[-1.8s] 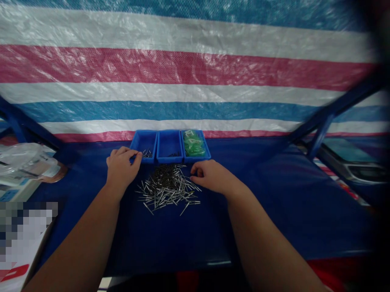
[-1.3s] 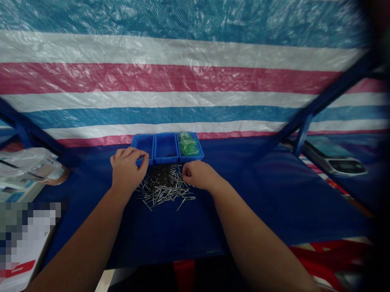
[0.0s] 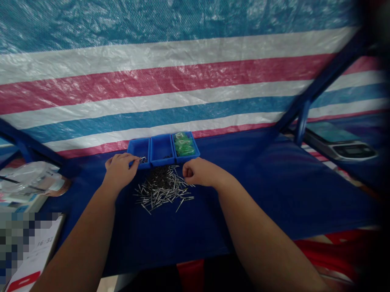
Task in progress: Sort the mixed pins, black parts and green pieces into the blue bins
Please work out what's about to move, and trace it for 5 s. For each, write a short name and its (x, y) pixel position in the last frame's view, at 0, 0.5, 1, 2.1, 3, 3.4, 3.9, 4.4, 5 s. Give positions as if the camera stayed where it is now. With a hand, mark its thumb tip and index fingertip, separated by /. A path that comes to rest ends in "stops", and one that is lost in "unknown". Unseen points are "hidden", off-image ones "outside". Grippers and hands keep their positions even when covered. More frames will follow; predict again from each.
left hand: (139, 160)/(140, 160) (141, 163)/(143, 162) (159, 176)/(163, 172) (140, 161)/(142, 159) (142, 162)/(143, 162) (141, 162)/(145, 159) (140, 162)/(143, 160) (144, 159)/(148, 158) (139, 163)/(143, 161)
right hand: (189, 179)/(186, 179) (191, 182)/(188, 178) (179, 177)/(176, 176) (175, 169)/(172, 169) (174, 172)/(171, 170) (166, 179)/(162, 176) (166, 177)/(163, 178) (166, 171)/(163, 172) (168, 153)/(167, 155)

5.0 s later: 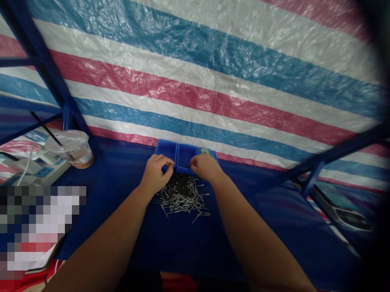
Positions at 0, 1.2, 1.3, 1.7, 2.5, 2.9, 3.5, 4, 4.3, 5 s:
right hand: (194, 165)/(191, 166) (195, 166)/(191, 165) (194, 167)/(190, 167) (191, 177)/(185, 175) (190, 178)/(186, 180) (192, 163)/(188, 163) (191, 166)/(187, 166) (180, 183)/(180, 181) (181, 182)/(181, 181) (190, 167)/(187, 166)

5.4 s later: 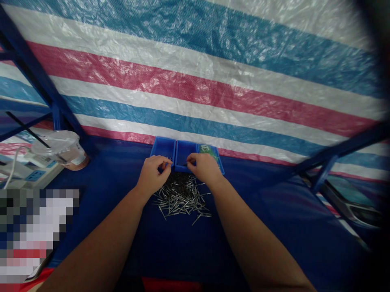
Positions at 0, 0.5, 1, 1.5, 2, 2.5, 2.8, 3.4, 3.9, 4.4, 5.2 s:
right hand: (189, 162)/(187, 162) (190, 162)/(186, 163) (185, 172)/(181, 173) (179, 182)/(177, 183) (180, 182)/(177, 185) (180, 180)/(177, 184) (180, 178)/(177, 180) (187, 162)/(184, 163) (181, 168)/(178, 168) (177, 175)/(175, 178) (188, 162)/(187, 165)

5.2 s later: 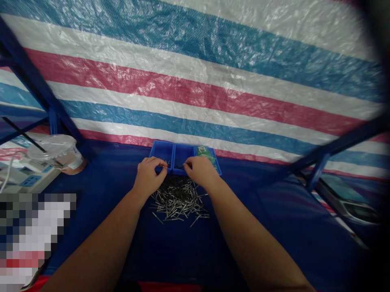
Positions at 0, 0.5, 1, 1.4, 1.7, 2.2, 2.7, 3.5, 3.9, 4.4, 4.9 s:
right hand: (186, 163)/(185, 166) (188, 174)/(185, 174) (185, 179)/(184, 180) (185, 178)/(182, 183) (188, 174)/(182, 178) (190, 166)/(183, 166) (185, 180)/(182, 180) (184, 167)/(183, 168) (183, 177)/(178, 177) (183, 178)/(179, 182) (185, 175)/(182, 177)

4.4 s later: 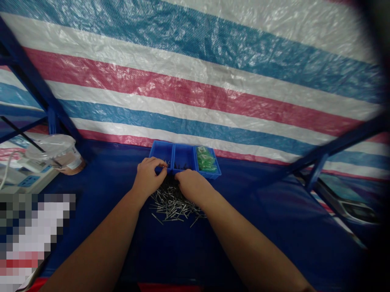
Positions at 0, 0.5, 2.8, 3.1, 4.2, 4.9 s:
left hand: (164, 168)/(167, 166) (164, 168)/(167, 166) (54, 221)/(28, 198) unknown
right hand: (183, 178)/(179, 182) (185, 175)/(181, 177) (189, 165)/(186, 164) (189, 165)/(186, 165) (190, 171)/(186, 172) (173, 188)/(170, 183)

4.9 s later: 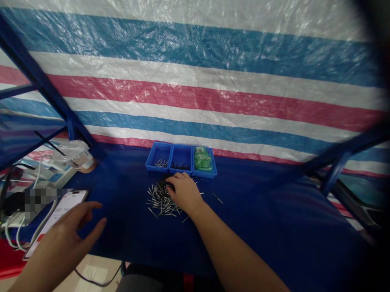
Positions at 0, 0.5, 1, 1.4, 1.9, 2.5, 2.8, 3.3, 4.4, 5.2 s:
right hand: (168, 186)/(166, 181) (179, 175)/(175, 174) (182, 168)/(179, 166) (180, 182)/(176, 180) (179, 186)/(175, 186) (183, 168)/(182, 167) (181, 170)/(179, 169) (172, 179)/(170, 176) (182, 182)/(177, 180) (180, 173)/(177, 171)

